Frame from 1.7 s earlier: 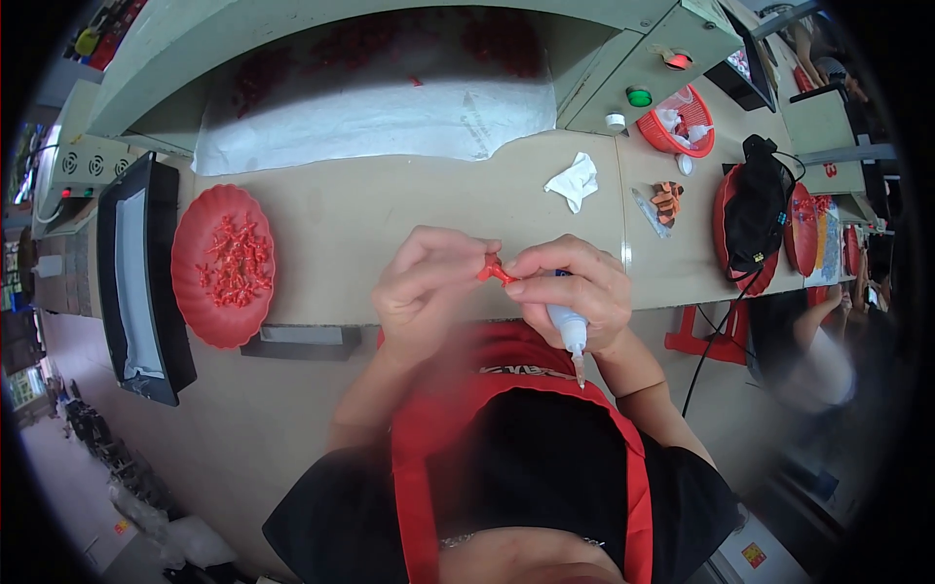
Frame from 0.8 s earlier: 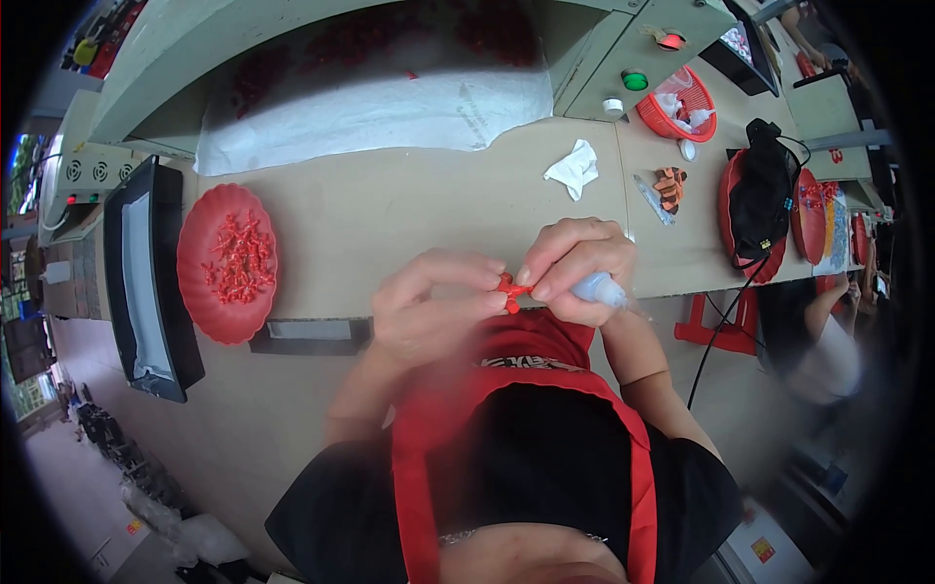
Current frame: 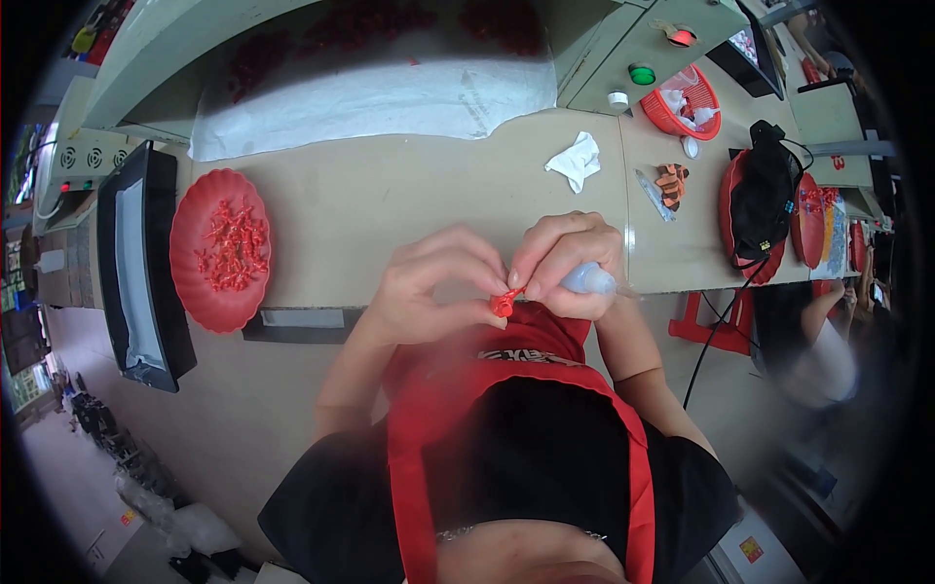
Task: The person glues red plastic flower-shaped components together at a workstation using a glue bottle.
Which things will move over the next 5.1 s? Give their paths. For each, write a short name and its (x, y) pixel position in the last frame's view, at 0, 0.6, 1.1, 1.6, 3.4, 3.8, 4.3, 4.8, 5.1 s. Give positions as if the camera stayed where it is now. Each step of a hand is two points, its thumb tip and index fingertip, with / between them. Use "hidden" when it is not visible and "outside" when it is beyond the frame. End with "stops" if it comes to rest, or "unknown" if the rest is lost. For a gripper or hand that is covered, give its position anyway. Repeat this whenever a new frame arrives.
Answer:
white glue bottle: (587, 279) (572, 233) (570, 240) (577, 234) (564, 218) (562, 215) (559, 219) (564, 195) (560, 233)
red plastic figure body: (503, 304) (508, 255) (497, 247) (506, 254) (504, 248) (511, 267) (506, 271) (478, 217) (473, 206)
left hand: (502, 313)/(496, 289) (505, 268)/(494, 247) (500, 258)/(484, 235) (501, 259)/(486, 249) (502, 261)/(495, 239) (510, 272)/(497, 257) (501, 273)/(497, 255) (477, 237)/(469, 208) (472, 225)/(463, 199)
right hand: (539, 289)/(538, 295) (527, 242)/(513, 225) (522, 247)/(504, 219) (527, 245)/(512, 222) (512, 228)/(513, 219) (522, 243)/(521, 231) (519, 257)/(527, 238) (532, 212)/(535, 165) (549, 252)/(564, 200)

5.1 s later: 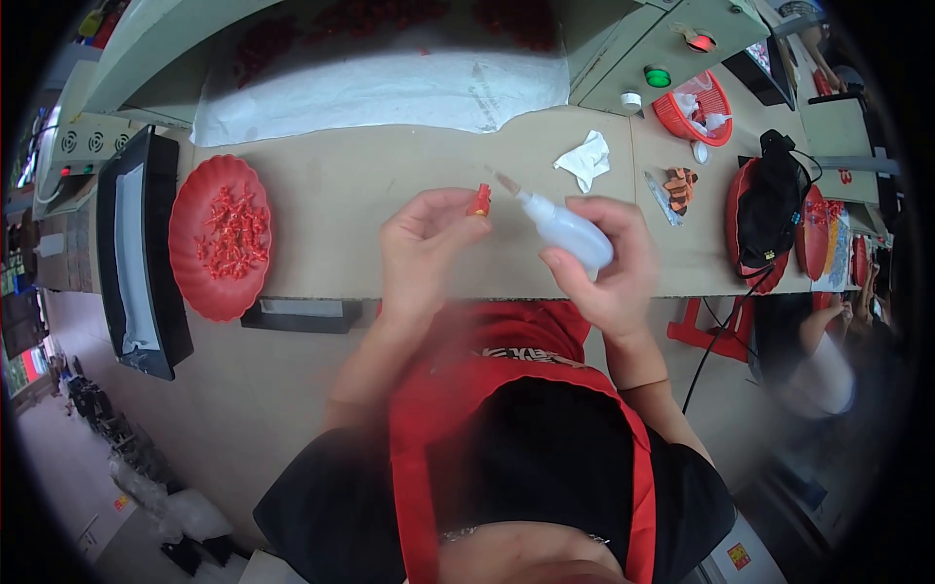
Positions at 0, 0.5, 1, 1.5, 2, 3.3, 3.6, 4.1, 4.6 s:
white glue bottle: (570, 234) (562, 276) (560, 271) (560, 271) (559, 268) (558, 272) (555, 272) (530, 246) (339, 66)
red plastic figure body: (481, 201) (471, 199) (468, 199) (467, 199) (467, 201) (467, 205) (465, 206) (438, 198) (352, 216)
left hand: (479, 221)/(471, 194) (474, 219)/(460, 192) (471, 220)/(459, 191) (471, 220)/(459, 191) (471, 221)/(459, 192) (470, 223)/(456, 195) (469, 225)/(455, 196) (442, 216)/(428, 191) (347, 230)/(352, 217)
right hand: (557, 253)/(575, 201) (544, 278)/(561, 238) (542, 273)/(555, 236) (542, 272)/(551, 235) (541, 270)/(553, 236) (538, 270)/(549, 242) (537, 270)/(547, 241) (513, 259)/(514, 215) (327, 88)/(331, 77)

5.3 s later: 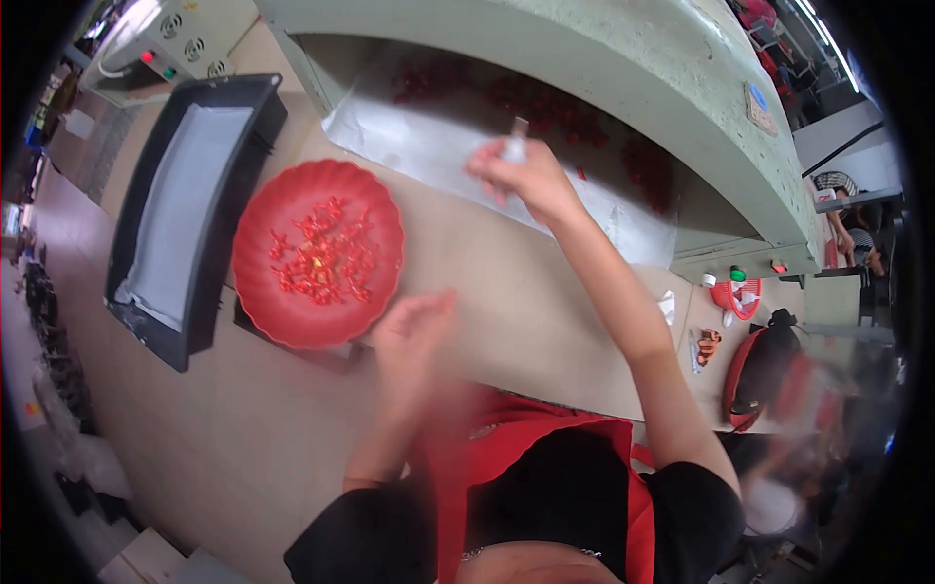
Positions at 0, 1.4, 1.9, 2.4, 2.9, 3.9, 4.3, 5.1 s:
white glue bottle: (514, 150) (653, 366) (655, 363) (656, 360) (654, 358) (654, 357) (654, 355) (639, 365)
red plastic figure body: (449, 299) (596, 344) (600, 342) (603, 344) (604, 345) (608, 347) (608, 344) (594, 339)
small red plastic limb: (482, 164) (610, 355) (613, 352) (615, 355) (615, 357) (618, 361) (617, 358) (596, 357)
left hand: (454, 316)/(443, 295) (590, 356)/(588, 334) (597, 354)/(597, 331) (600, 355)/(600, 336) (600, 355)/(601, 335) (605, 359)/(605, 339) (602, 355)/(604, 334) (581, 351)/(586, 328)
right hand: (482, 166)/(483, 169) (613, 362)/(618, 351) (615, 359)/(621, 349) (617, 362)/(624, 354) (618, 364)/(625, 343) (616, 369)/(620, 333) (617, 366)/(619, 332) (601, 369)/(614, 332)

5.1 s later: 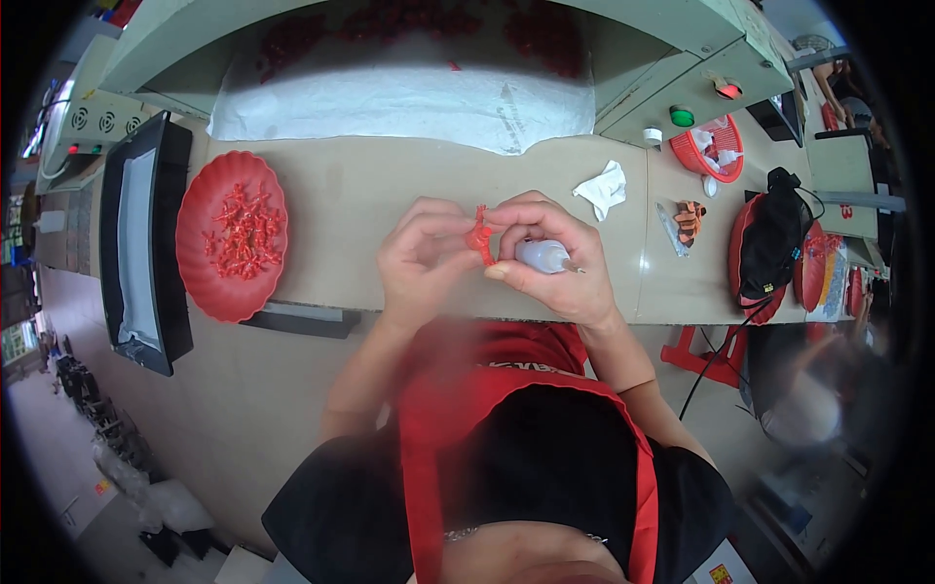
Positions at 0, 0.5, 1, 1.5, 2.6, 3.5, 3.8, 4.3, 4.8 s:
white glue bottle: (544, 255) (546, 255) (540, 255) (543, 275) (572, 294) (600, 288) (583, 303) (620, 263) (597, 263)
red plastic figure body: (478, 237) (479, 247) (478, 255) (479, 260) (511, 272) (517, 262) (511, 260) (521, 266) (529, 269)
small red plastic limb: (486, 257) (486, 265) (485, 274) hidden (527, 280) (527, 281) (528, 255) (534, 287) (538, 286)
white wiping cloth: (602, 188) (602, 188) (602, 188) (602, 188) (526, 240) (539, 264) (527, 259) (559, 263) (546, 276)
left hand: (477, 254)/(467, 226) (483, 270)/(472, 233) (471, 276)/(470, 238) (474, 281)/(470, 241) (513, 277)/(513, 248) (520, 288)/(512, 247) (519, 287)/(510, 247) (521, 290)/(513, 253) (525, 284)/(522, 259)
right hand: (495, 271)/(491, 221) (494, 279)/(490, 227) (490, 281)/(489, 231) (496, 288)/(499, 244) (539, 271)/(526, 261) (560, 281)/(552, 264) (548, 284)/(535, 271) (578, 261)/(568, 256) (556, 270)/(547, 263)

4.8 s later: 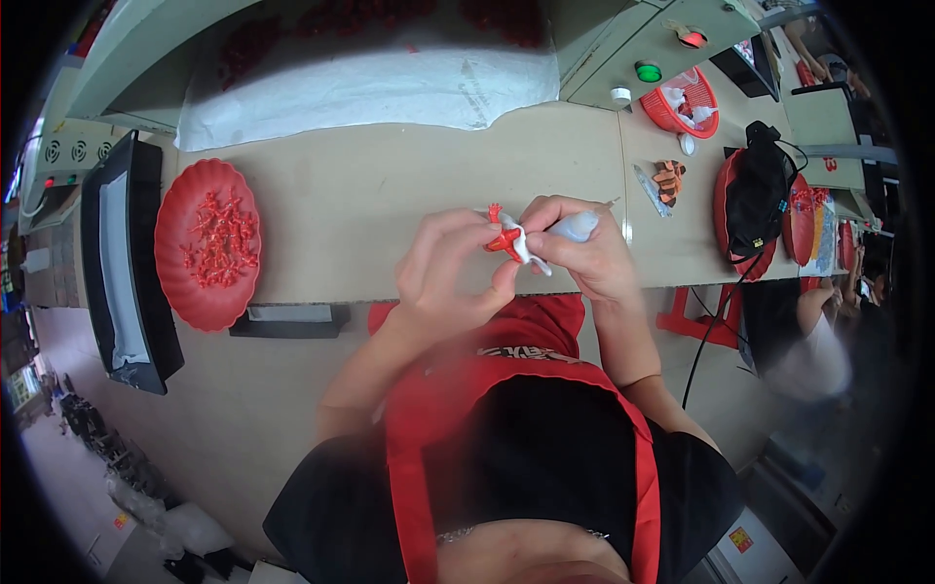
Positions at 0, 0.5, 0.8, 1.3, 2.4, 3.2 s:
white glue bottle: (576, 226) (570, 222) (567, 216) (583, 252) (572, 278) (596, 285)
red plastic figure body: (504, 238) (517, 231) (522, 232) (504, 231) (504, 251) (517, 252)
white wiping cloth: (523, 244) (526, 240) (533, 244) (521, 207) (522, 224) (543, 242)
left hand: (502, 256)/(495, 228) (501, 242)/(511, 221) (511, 246)/(520, 222) (507, 252)/(501, 215) (514, 269)/(512, 235) (519, 278)/(516, 234)
right hand: (533, 237)/(523, 232) (530, 238)/(526, 230) (534, 240)/(529, 233) (545, 237)/(544, 227) (537, 262)/(540, 251) (558, 266)/(553, 259)

